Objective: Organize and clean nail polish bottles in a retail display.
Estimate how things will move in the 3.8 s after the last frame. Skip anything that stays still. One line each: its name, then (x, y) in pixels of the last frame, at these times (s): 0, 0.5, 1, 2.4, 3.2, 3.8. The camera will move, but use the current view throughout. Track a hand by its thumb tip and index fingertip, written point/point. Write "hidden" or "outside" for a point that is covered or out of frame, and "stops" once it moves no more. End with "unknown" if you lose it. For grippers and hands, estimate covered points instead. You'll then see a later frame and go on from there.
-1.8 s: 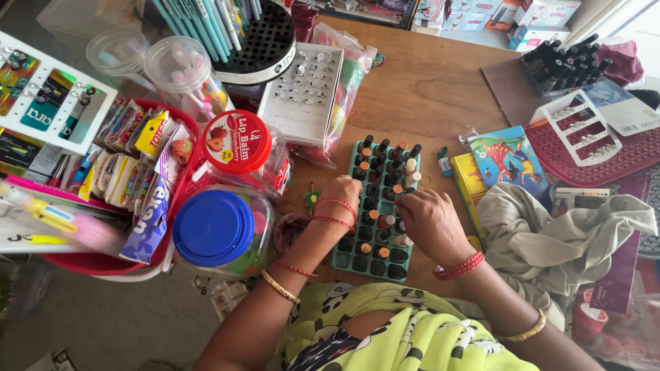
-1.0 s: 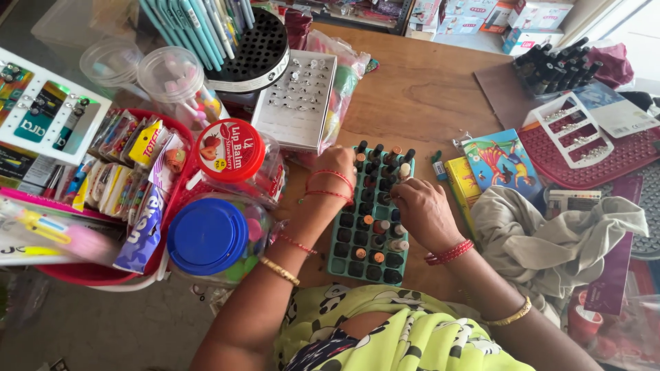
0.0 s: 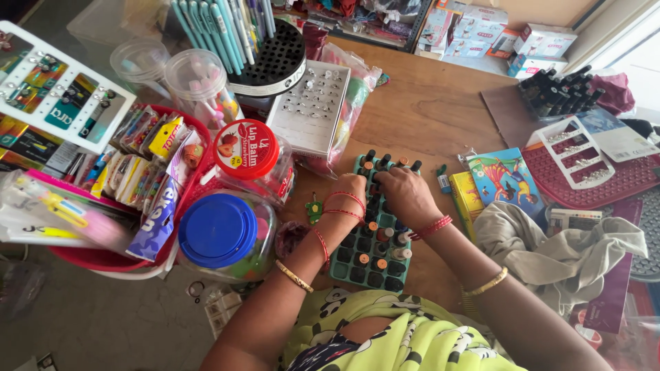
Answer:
left hand: (359, 193)/(359, 189) (361, 196)/(359, 194) (362, 192)/(362, 190) (369, 220)/(372, 218) (366, 221)/(370, 218) (377, 194)/(380, 198)
right hand: (385, 188)/(378, 179) (371, 181)/(367, 173) (382, 204)/(376, 195) (396, 229)/(397, 223) (385, 240)/(391, 238) (390, 238)/(389, 238)

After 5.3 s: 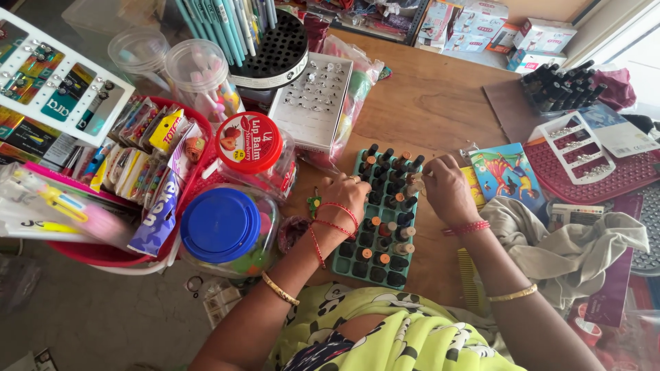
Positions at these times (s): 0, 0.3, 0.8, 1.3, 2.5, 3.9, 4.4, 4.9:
white-capped nail polish bottle: (416, 181) (410, 194) (395, 210) (390, 212) (391, 214) hidden hidden hidden
left hand: (361, 198)/(366, 195) (360, 200)/(367, 197) (364, 207)/(372, 201) (361, 205)/(372, 198) (360, 214)/(371, 210) (387, 220)/(400, 195) (394, 208)/(408, 191) (399, 212)/(405, 192)
right hand: (425, 176)/(427, 172) (422, 192)/(423, 185) (402, 206)/(397, 199) (397, 212)/(389, 206) (397, 214)/(388, 208) (397, 204)/(396, 205) (406, 210)/(409, 212) (403, 205)/(400, 206)

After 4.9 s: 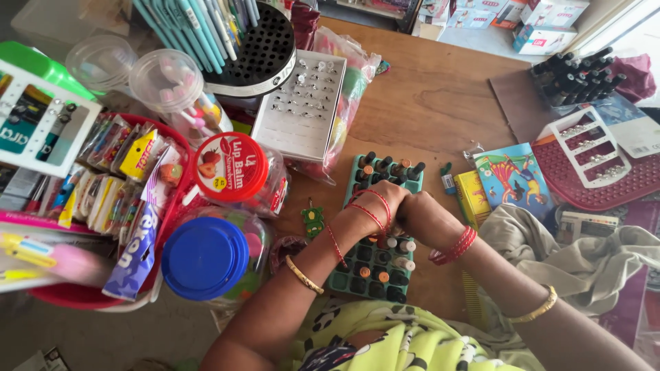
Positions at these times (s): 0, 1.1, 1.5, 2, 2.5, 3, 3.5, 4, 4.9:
white-capped nail polish bottle: hidden (389, 233) (374, 229) stops
orange-capped nail polish bottle: (383, 277) (383, 277) (383, 277) (383, 277) (383, 277) (383, 277) (383, 277) (395, 291) (388, 223)
left hand: (396, 229)/(403, 207) (361, 237)/(366, 234) (353, 236)/(364, 233) (351, 235)/(357, 233) (355, 231)/(360, 225) (362, 235)/(364, 229) (362, 266)/(364, 257) (358, 288)/(363, 280) (368, 277)/(374, 272)
right hand: (401, 221)/(398, 222) (395, 243)/(391, 226) (382, 229)/(379, 219) (371, 227)/(367, 217) (376, 233)/(372, 216) (399, 252)/(394, 242) (395, 269)/(387, 256) (391, 298)/(392, 291) (389, 228)/(387, 220)

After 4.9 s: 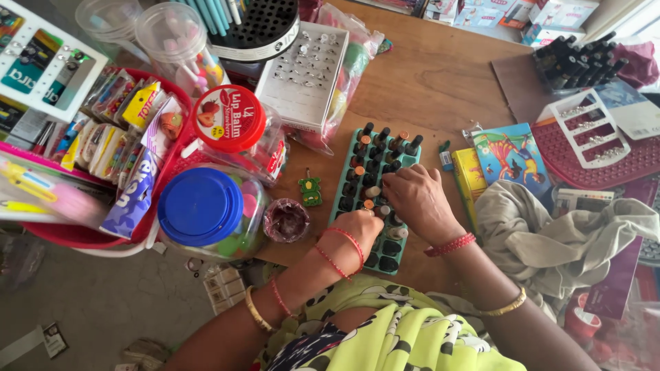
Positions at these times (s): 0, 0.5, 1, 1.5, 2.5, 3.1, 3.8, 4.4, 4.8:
black-capped dark nail polish bottle: (388, 265) (388, 265) (388, 265) (388, 263) (364, 256) (379, 259) (402, 260) (381, 255) (389, 241)
left hand: (364, 239)/(369, 234) (367, 244)/(373, 240) (378, 234)/(373, 232) (368, 259)/(374, 253) (331, 247)/(335, 246) (323, 260)/(331, 251) (349, 249)/(349, 251) (337, 228)/(344, 229) (346, 238)/(355, 236)
right hand: (385, 190)/(385, 183) (403, 204)/(399, 186) (415, 253)/(416, 248) (391, 276)/(396, 264) (356, 262)/(365, 254) (371, 263)/(373, 255) (389, 265)/(398, 256) (372, 262)/(381, 253) (383, 243)/(387, 238)

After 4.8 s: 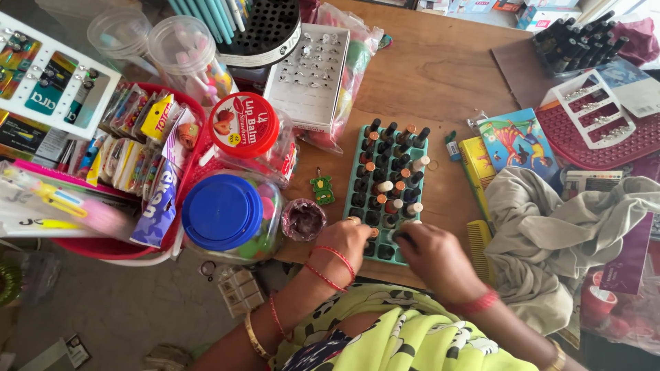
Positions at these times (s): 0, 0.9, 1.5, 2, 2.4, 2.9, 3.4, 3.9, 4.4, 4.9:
orange-capped nail polish bottle: (373, 233) hidden hidden hidden (387, 237) hidden hidden hidden hidden hidden
left hand: (360, 239)/(369, 236) (364, 233)/(369, 231) (380, 234)/(383, 233) (381, 236)/(385, 235) (379, 231)/(382, 231) (350, 222)/(354, 223) (348, 225)/(352, 224) (348, 223)/(351, 224) (348, 223)/(350, 222) (347, 231)/(350, 228)
right hand: (398, 241)/(401, 235) (405, 250)/(405, 240) (406, 263)/(407, 254) (405, 268)/(405, 259) (404, 261)/(409, 254) (368, 255)/(374, 251) (371, 236)/(376, 233) (369, 238)/(375, 235) (349, 258)/(361, 253) (353, 258)/(364, 252)

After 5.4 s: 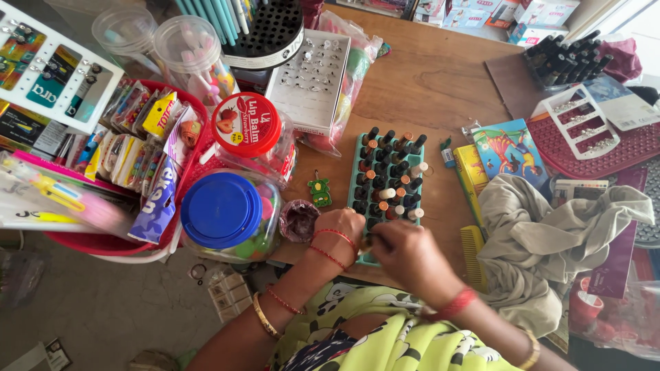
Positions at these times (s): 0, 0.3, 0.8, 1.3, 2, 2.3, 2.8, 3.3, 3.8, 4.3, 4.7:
black-capped yellowish nail polish bottle: (369, 243) (438, 162) (421, 158) stops
black-capped dark nail polish bottle: hidden (405, 266) (405, 266) (405, 266) (405, 266) (405, 266) (404, 264) (393, 261) (386, 261) stops
left hand: (356, 242)/(354, 233) (349, 240)/(354, 239) (352, 241)/(355, 241) (352, 241)/(355, 241) (350, 237)/(354, 237) (363, 254)/(367, 252) (366, 259)/(370, 256) (363, 258)/(368, 255) (370, 245)/(373, 244) (369, 253)/(371, 249) (366, 256)/(369, 251)
right hand: (375, 241)/(374, 236) (456, 163)/(452, 154) (429, 154)/(421, 147) (424, 153)/(417, 150) (422, 161)/(415, 154) (426, 221)/(426, 218) (405, 270)/(413, 266) (394, 266)/(402, 263) (413, 239)/(419, 233) (410, 249)/(421, 242) (400, 258)/(406, 244)

